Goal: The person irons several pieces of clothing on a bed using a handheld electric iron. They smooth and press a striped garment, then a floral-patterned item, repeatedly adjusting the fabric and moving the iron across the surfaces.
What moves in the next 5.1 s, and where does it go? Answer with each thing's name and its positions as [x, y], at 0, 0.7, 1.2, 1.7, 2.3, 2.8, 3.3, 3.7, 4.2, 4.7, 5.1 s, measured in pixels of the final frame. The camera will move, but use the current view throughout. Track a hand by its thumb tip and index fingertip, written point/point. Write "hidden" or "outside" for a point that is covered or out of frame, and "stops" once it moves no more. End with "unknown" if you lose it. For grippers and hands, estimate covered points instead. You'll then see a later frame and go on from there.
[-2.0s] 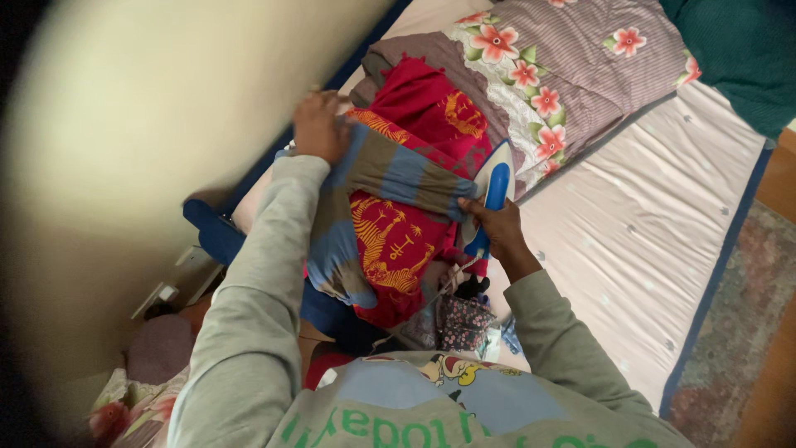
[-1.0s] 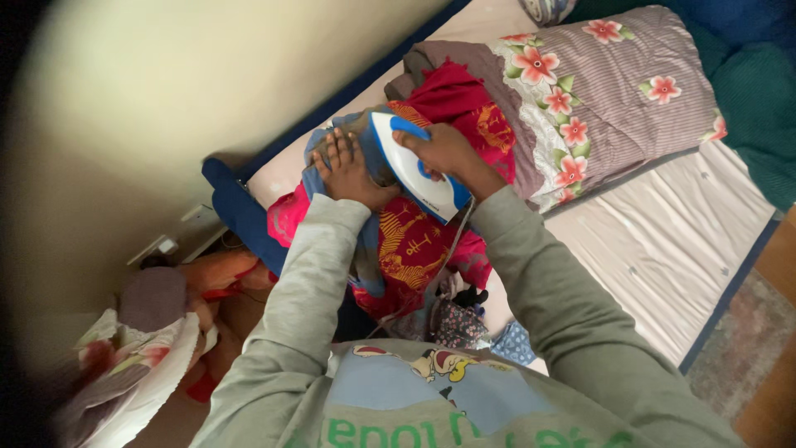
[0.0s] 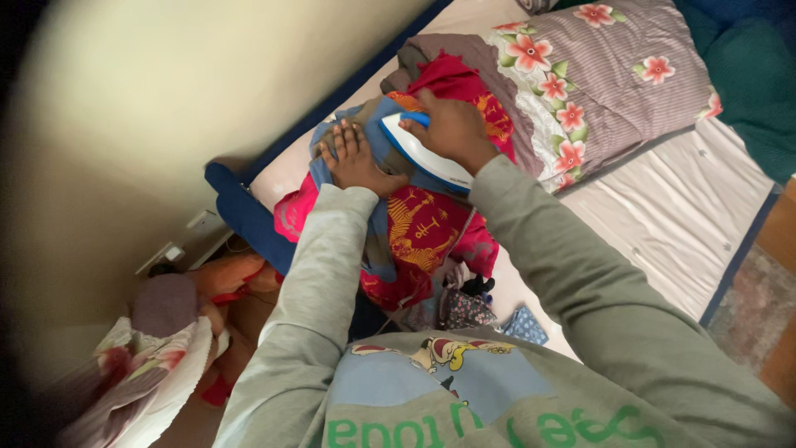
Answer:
blue and white electric iron: [430, 154] [437, 156] [464, 181] [479, 197] [478, 193] [444, 167] [464, 173] [467, 172] [473, 165] [455, 167] [464, 171]
left hand: [406, 180]/[352, 123] [376, 155]/[351, 122] [374, 154]/[360, 121] [382, 154]/[361, 120] [405, 175]/[407, 142] [406, 182]/[408, 178] [411, 185]/[410, 179] [410, 189]/[410, 180] [446, 195]/[443, 183] [448, 198]/[447, 196] [446, 208]/[447, 206]
right hand: [403, 127]/[422, 112] [409, 132]/[412, 115] [438, 174]/[432, 153] [453, 183]/[449, 165] [461, 156]/[467, 140] [422, 130]/[430, 115] [436, 147]/[438, 128] [436, 153]/[439, 136] [447, 139]/[454, 121] [427, 149]/[428, 129] [436, 153]/[438, 135]

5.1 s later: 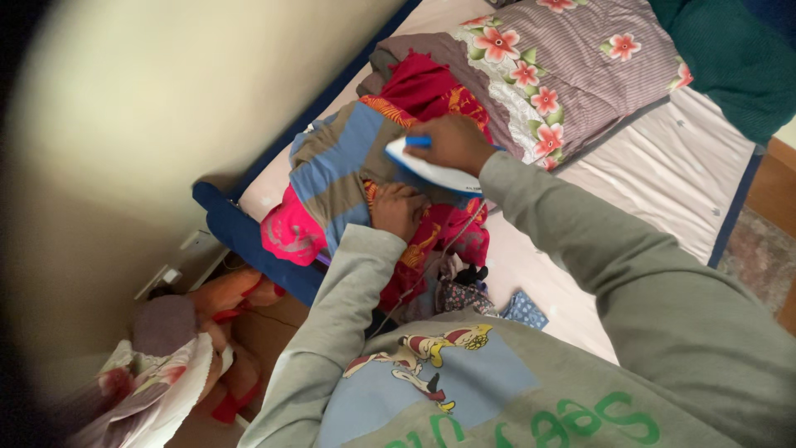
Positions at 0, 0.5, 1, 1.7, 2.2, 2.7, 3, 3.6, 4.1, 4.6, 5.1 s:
blue and white electric iron: [435, 167] [429, 160] [426, 166] [461, 191] [467, 177] [456, 187] [449, 171] [475, 228] [437, 279] [437, 276] [429, 273]
left hand: [425, 205]/[426, 202] [424, 204]/[424, 199] [424, 204]/[423, 197] [422, 202]/[420, 195] [446, 197]/[444, 191] [446, 209]/[443, 205] [448, 209]/[445, 204] [438, 207]/[447, 198] [443, 209]/[451, 198] [446, 207]/[452, 196] [448, 204]/[454, 192]
right hand: [405, 152]/[407, 134] [400, 138]/[406, 125] [400, 157]/[404, 138] [435, 173]/[443, 156] [443, 157]/[451, 138] [432, 173]/[435, 155] [426, 158]/[432, 138] [501, 204]/[504, 214] [440, 250]/[455, 255] [432, 250]/[436, 253] [429, 245]/[418, 247]

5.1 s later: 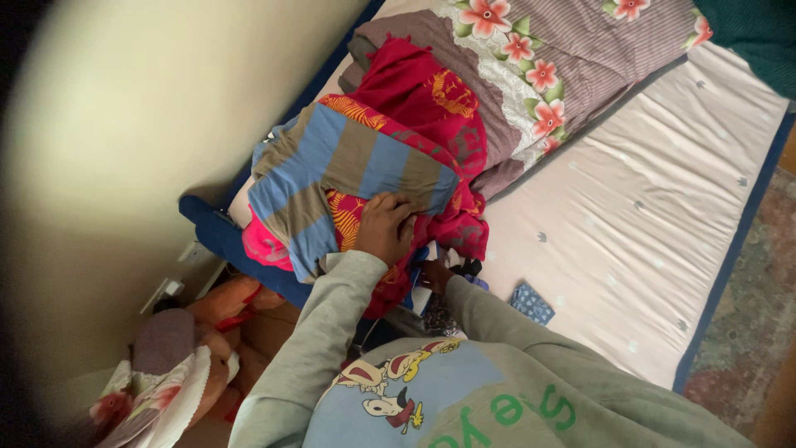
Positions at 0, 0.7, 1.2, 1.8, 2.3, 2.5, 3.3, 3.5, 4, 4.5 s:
blue and white electric iron: [422, 276] [409, 290] stops
blue and grey striped pants: [318, 165] [318, 175] [293, 161] [331, 163] [330, 169] [318, 173] [308, 162] stops
left hand: [414, 219]/[419, 207] [426, 226]/[416, 219] [329, 135]/[328, 118] [337, 145]/[322, 114] [318, 144]/[318, 119] [276, 147]/[273, 119] [245, 195]/[238, 191] [235, 195]/[231, 198] [259, 214]/[263, 217] [269, 225]/[260, 228]
right hand: [413, 252]/[403, 254] [447, 189]/[449, 193] [333, 157]/[334, 124] [364, 177]/[378, 141] [414, 178]/[438, 151] [362, 178]/[380, 139] [276, 222]/[283, 181] [291, 246]/[310, 204] [308, 228]/[320, 224] [335, 279]/[350, 222]

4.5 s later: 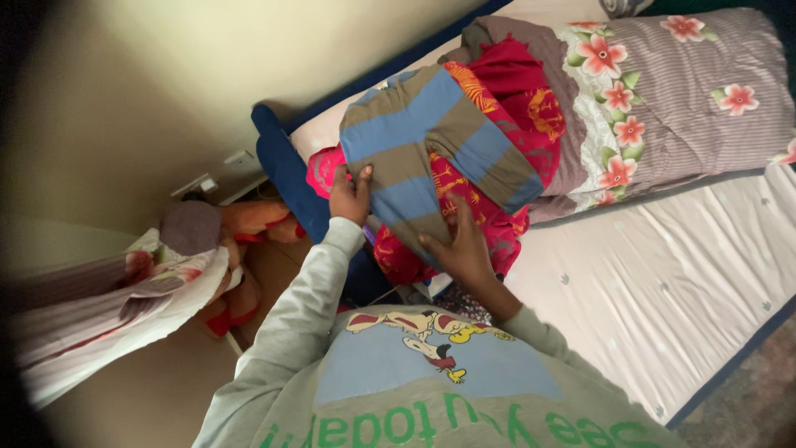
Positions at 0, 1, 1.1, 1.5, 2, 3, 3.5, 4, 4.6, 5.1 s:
blue and grey striped pants: [419, 131] [433, 135] [429, 139] [418, 144] [433, 124] outside [771, 101] [665, 107] [632, 115] [632, 115]
dark floral pants: [463, 305] [463, 305] [463, 305] [463, 305] [463, 305] [463, 305] [463, 305] [463, 305] [487, 312] [489, 313]
left hand: [369, 169]/[355, 169] [387, 124]/[352, 119] [376, 113]/[343, 124] [360, 103]/[351, 114] [382, 73]/[376, 91] unknown
right hand: [421, 240]/[452, 195] [468, 120]/[497, 102] [468, 106]/[494, 95] [423, 81]/[436, 83] [468, 57]/[469, 55] outside outside [618, 176]/[632, 166] [493, 311]/[517, 288] [494, 299]/[495, 286]

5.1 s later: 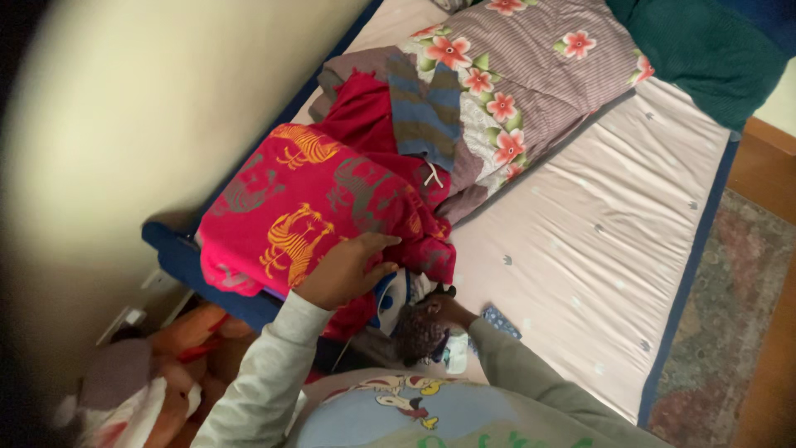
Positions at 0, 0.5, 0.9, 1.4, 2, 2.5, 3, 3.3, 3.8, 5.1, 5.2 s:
dark floral pants: [422, 331] [423, 292] [390, 247] [277, 231] [243, 243] [253, 223] [338, 206] [321, 210] [333, 209] [312, 189] [312, 189]
left hand: [394, 272]/[398, 241] [364, 289]/[365, 254] [377, 295]/[339, 219] [291, 255]/[214, 183] [165, 180]/[196, 207] [167, 219]/[208, 239] [262, 242]/[298, 247] [246, 211]/[229, 209] [288, 183]/[259, 181] [317, 199]/[295, 180] [317, 200]/[296, 181]
right hand: [417, 318]/[416, 303] [439, 265]/[427, 270] [403, 210]/[391, 211] [308, 138]/[303, 141] [284, 138]/[260, 82] [382, 108]/[382, 45] [381, 47]/[399, 27] [323, 107]/[318, 95] [415, 195]/[425, 176] [410, 269]/[406, 272] [404, 279]/[400, 283]

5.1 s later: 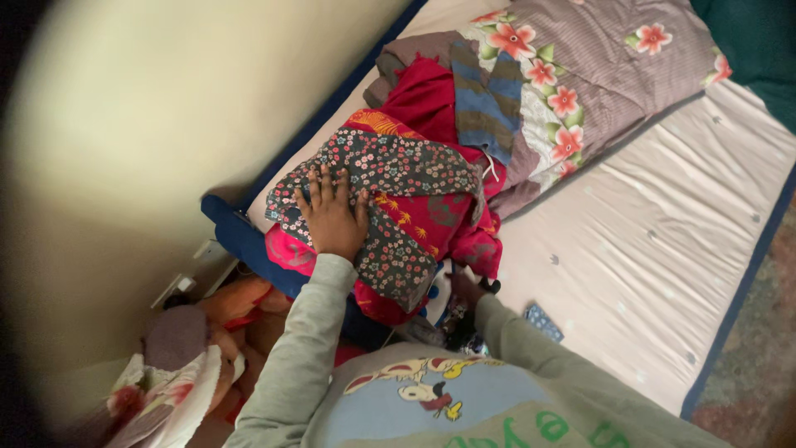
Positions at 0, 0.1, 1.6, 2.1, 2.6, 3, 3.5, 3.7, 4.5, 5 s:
blue and white electric iron: [438, 291] [438, 291] [475, 285] [358, 241] [379, 277] [352, 244] [400, 283] [398, 273] [367, 241] [404, 292]
dark floral pants: [367, 187] [367, 187] [367, 187] [367, 187] [367, 187] [367, 187] [367, 188] [352, 176] [367, 163] [364, 170]
left hand: [365, 192]/[343, 170] [365, 193]/[343, 170] [340, 193]/[332, 171] [310, 184]/[301, 178] [308, 172]/[304, 172] [298, 173]/[300, 172] [318, 160]/[300, 172] [317, 118]/[302, 111] [332, 170]/[280, 165] [333, 158]/[319, 162]
right hand: [442, 268]/[436, 269] [434, 277]/[429, 280] [486, 275]/[481, 287] [337, 210]/[364, 213] [364, 259]/[358, 224] [330, 219]/[323, 191] [380, 258]/[379, 227] [383, 248]/[382, 212] [345, 211]/[348, 183] [387, 267]/[388, 237]

